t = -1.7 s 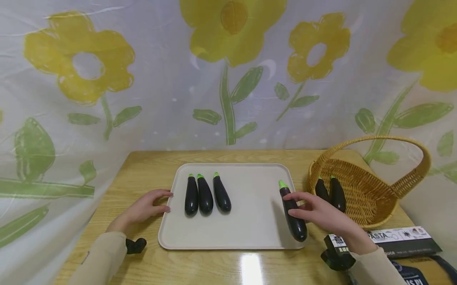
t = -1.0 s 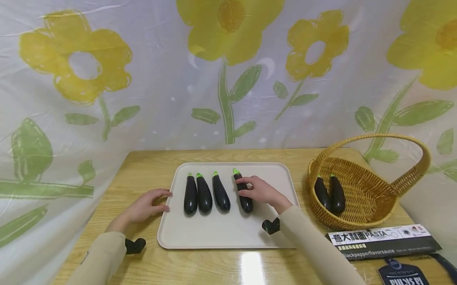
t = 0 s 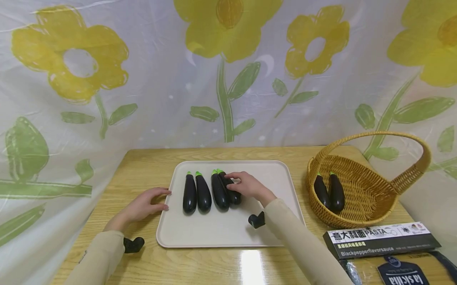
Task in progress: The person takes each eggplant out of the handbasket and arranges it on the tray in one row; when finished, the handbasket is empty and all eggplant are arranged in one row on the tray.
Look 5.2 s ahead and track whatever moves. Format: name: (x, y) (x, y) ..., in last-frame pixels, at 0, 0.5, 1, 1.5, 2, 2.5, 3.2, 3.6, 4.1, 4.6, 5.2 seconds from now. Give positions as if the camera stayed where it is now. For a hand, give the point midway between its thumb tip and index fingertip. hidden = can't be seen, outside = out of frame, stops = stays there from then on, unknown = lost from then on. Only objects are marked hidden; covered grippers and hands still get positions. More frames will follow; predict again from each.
right hand: (221, 181) (220, 184) (220, 184) (230, 185) (287, 185) (332, 174) (324, 175) (323, 180) (326, 179) (327, 180) (332, 183)

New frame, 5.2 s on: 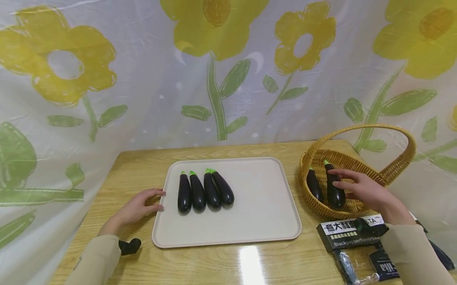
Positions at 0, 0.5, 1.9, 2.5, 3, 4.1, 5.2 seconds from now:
dark purple eggplant with green stem: (335, 185) (325, 201) (244, 187) (237, 187) stops
right hand: (324, 177) (316, 191) (234, 180) (227, 179) (227, 182) (288, 177) (314, 164)

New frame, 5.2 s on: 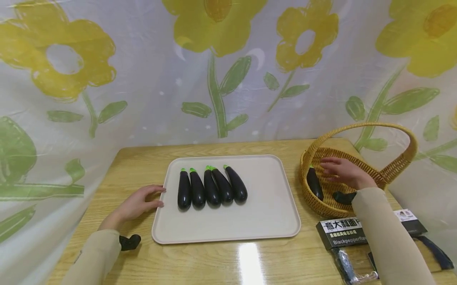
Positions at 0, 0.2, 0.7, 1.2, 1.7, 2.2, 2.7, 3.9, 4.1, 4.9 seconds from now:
dark purple eggplant with green stem: (314, 183) (314, 183) (314, 185) (316, 183) (325, 181) (326, 181) (333, 186) (284, 190) (273, 188) (255, 182)
right hand: (314, 162) (307, 166) (304, 173) (307, 172) (313, 173) (312, 175) (319, 177) (271, 184) (261, 181) (243, 176)

